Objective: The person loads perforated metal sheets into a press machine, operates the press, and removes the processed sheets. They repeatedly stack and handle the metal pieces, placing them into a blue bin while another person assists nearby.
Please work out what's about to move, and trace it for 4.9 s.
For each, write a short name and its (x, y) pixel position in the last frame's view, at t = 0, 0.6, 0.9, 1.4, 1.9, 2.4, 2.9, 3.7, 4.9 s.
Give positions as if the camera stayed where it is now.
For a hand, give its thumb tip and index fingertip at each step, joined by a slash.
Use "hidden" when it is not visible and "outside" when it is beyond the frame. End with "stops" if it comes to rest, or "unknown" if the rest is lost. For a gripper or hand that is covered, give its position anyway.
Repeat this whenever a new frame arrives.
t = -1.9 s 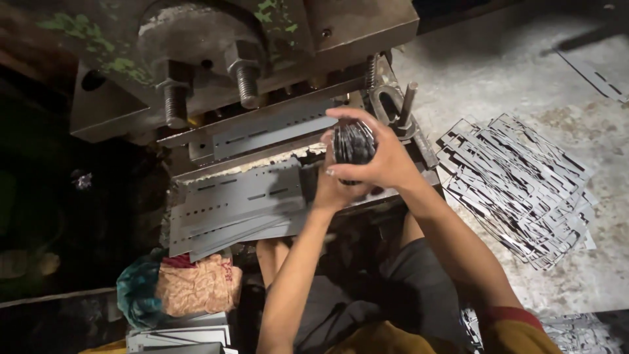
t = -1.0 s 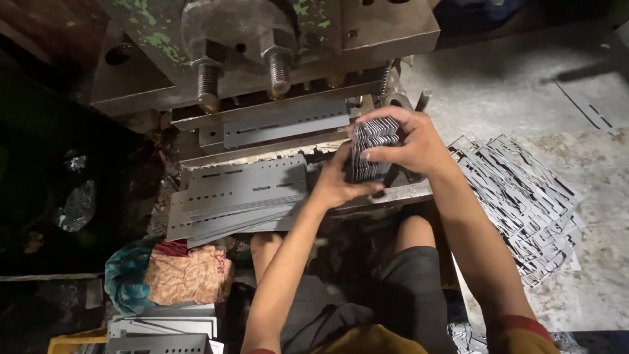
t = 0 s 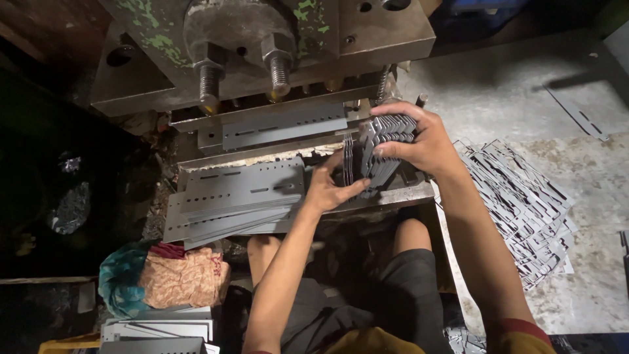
stack of narrow metal plates: (380, 149) (375, 147) (368, 152) (385, 153) (384, 157) (426, 232) (553, 302) (626, 314) outside
left hand: (365, 186)/(357, 153) (388, 179)/(362, 146) (383, 186)/(369, 149) (396, 191)/(375, 144) (396, 200)/(376, 150) (403, 240)/(403, 209) (521, 316)/(568, 269) (411, 287)/(403, 281) (404, 273)/(398, 269)
right hand: (376, 153)/(375, 115) (353, 169)/(359, 109) (356, 174)/(355, 125) (373, 177)/(366, 127) (365, 173)/(369, 140) (415, 244)/(436, 204) (537, 303)/(530, 300) (628, 324)/(622, 321) outside

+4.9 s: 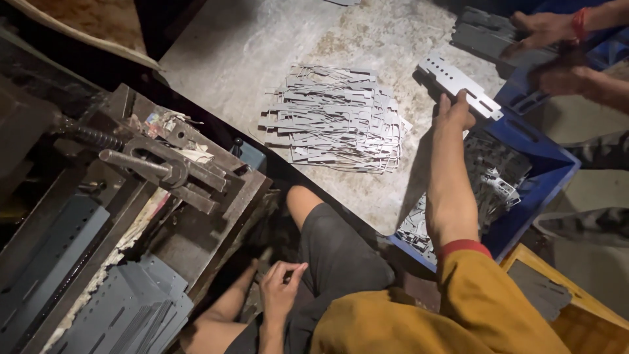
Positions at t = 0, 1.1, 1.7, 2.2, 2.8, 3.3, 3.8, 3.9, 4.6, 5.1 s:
stack of narrow metal plates: (459, 87) (453, 78) (452, 70) (448, 71) (448, 68) (450, 63) (451, 65) (451, 67) (439, 59) (458, 68)
left hand: (304, 265)/(297, 268) (299, 262)/(292, 267) (298, 258)/(292, 262) (295, 258)/(289, 263) (292, 258)/(287, 263) (290, 260)/(284, 263) (290, 259)/(284, 264) (290, 259)/(285, 264) (290, 262)/(284, 267) (286, 264)/(281, 267)
right hand: (465, 91)/(460, 95) (447, 76)/(481, 39) (469, 94)/(479, 82) (471, 102)/(479, 90) (472, 108)/(481, 97) (465, 96)/(483, 88) (464, 103)/(481, 100) (462, 104)/(483, 93) (441, 64)/(454, 49) (463, 105)/(490, 83)

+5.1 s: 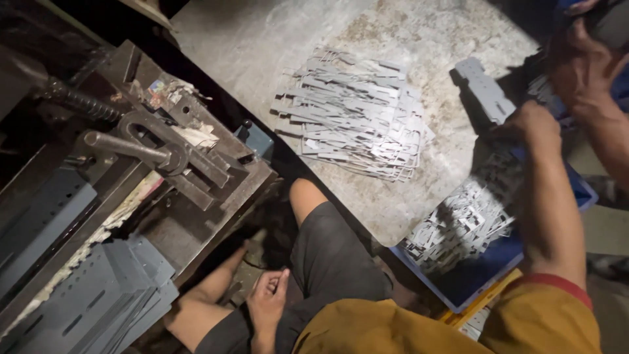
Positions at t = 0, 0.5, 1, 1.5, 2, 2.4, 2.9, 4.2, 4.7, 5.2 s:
stack of narrow metal plates: (487, 92) (490, 120) (505, 163) (584, 136) (584, 146) (605, 161) (614, 168) hidden hidden hidden
gray perforated metal sheet: (79, 300) (79, 300) (79, 300) (79, 300) (79, 300) (79, 300) (79, 300) (79, 300) outside outside
left hand: (285, 273)/(279, 275) (286, 272)/(280, 276) (284, 271)/(278, 274) (280, 276)/(274, 279) (276, 276)/(271, 279) (277, 277)/(272, 280) (277, 278)/(272, 280) (238, 314)/(231, 320) outside/(48, 331) outside
right hand: (486, 132)/(518, 113) (489, 156)/(518, 147) (482, 194)/(482, 190) (526, 147)/(524, 147) (543, 150)/(537, 150) (568, 149)/(566, 153) (572, 155)/(570, 159) (305, 222)/(302, 215) (253, 315)/(251, 312) (195, 274)/(189, 270)

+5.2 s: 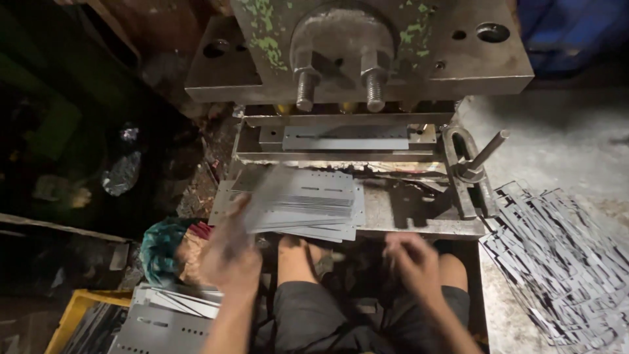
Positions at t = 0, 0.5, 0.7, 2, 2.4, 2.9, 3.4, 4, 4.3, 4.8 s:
gray perforated metal sheet: (346, 138) (385, 209) (389, 276) (316, 200) (296, 208) (357, 146) (359, 145) (359, 145) (359, 145) (337, 144)
gray perforated metal sheet: (258, 208) (321, 162) (349, 140) (349, 140) (350, 146) (379, 281) (392, 295) (384, 281) (387, 293) (322, 234)
left hand: (247, 220)/(249, 215) (305, 194)/(307, 176) (346, 144)/(355, 152) (291, 217)/(293, 194) (272, 225)/(269, 199) (347, 148)/(359, 159) (337, 204)/(325, 182) (325, 198)/(323, 192) (342, 228)/(347, 223) (304, 246)/(312, 217)
right hand: (389, 246)/(386, 238) (436, 235)/(416, 258) (438, 297)/(422, 303) (398, 158)/(383, 167) (392, 155)/(385, 169) (439, 281)/(425, 289) (449, 301)/(435, 304) (436, 291)/(423, 297) (444, 280)/(430, 283) (403, 148)/(394, 160)

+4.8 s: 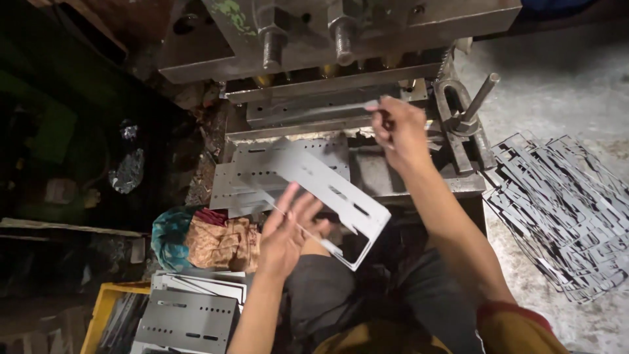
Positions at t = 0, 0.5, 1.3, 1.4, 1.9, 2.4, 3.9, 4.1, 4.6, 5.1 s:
gray perforated metal sheet: (319, 108) (414, 247) (568, 204) hidden hidden hidden hidden hidden hidden hidden
gray perforated metal sheet: (314, 202) (333, 108) (333, 111) (333, 111) (333, 111) (385, 130) hidden hidden hidden hidden
gray perforated metal sheet: (270, 162) (270, 162) (270, 162) (270, 162) (294, 159) (277, 157) (336, 113) (338, 109) (397, 228) (418, 253)
gray perforated metal sheet: hidden hidden hidden hidden hidden hidden (266, 170) (266, 200) (343, 105) (338, 108)
left hand: (298, 215)/(304, 186) (333, 110)/(348, 120) (294, 170)/(297, 159) (299, 186)/(298, 158) (281, 161)/(283, 153) (255, 197)/(254, 194) (253, 189)/(251, 180) (249, 220)/(252, 212) (330, 109)/(340, 124) (372, 228)/(395, 207)
right hand: (389, 105)/(380, 119) (499, 260)/(481, 269) (551, 255)/(512, 251) (511, 251)/(482, 252) (427, 225)/(413, 224) (410, 162)/(404, 162) (380, 157)/(372, 152) (366, 114)/(355, 126) (443, 239)/(434, 244) (436, 191)/(423, 201)

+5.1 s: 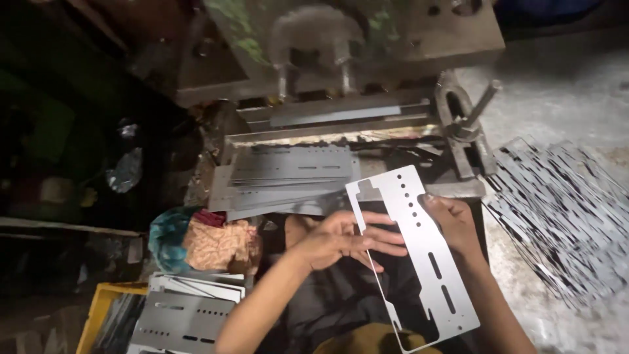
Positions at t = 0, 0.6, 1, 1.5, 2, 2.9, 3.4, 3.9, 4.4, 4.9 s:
gray perforated metal sheet: (413, 260) (278, 178) (336, 108) (333, 114) (333, 114) (583, 242) (588, 218) hidden hidden hidden
gray perforated metal sheet: (335, 115) (342, 138) (395, 230) (407, 260) (313, 198) (341, 118) (341, 118) (423, 147) (595, 208) (568, 218)
gray perforated metal sheet: (292, 164) (292, 164) (292, 164) (292, 164) (292, 164) (292, 164) (305, 162) (317, 136) (343, 113) (343, 113)
left hand: (368, 235)/(390, 214) (259, 186)/(256, 163) (319, 117)/(330, 122) (373, 240)/(400, 217) (283, 214)/(280, 183) (331, 183)/(331, 160) (298, 174)/(306, 163) (301, 173)/(298, 167) (342, 182)/(349, 161) (313, 188)/(314, 166)
right hand: (430, 198)/(417, 207) (387, 136)/(380, 153) (443, 233)/(438, 248) (440, 212)/(426, 217) (378, 131)/(368, 129) outside/(606, 307) (443, 236)/(434, 230) (435, 180)/(425, 181) (612, 265)/(585, 260) (431, 236)/(415, 234)

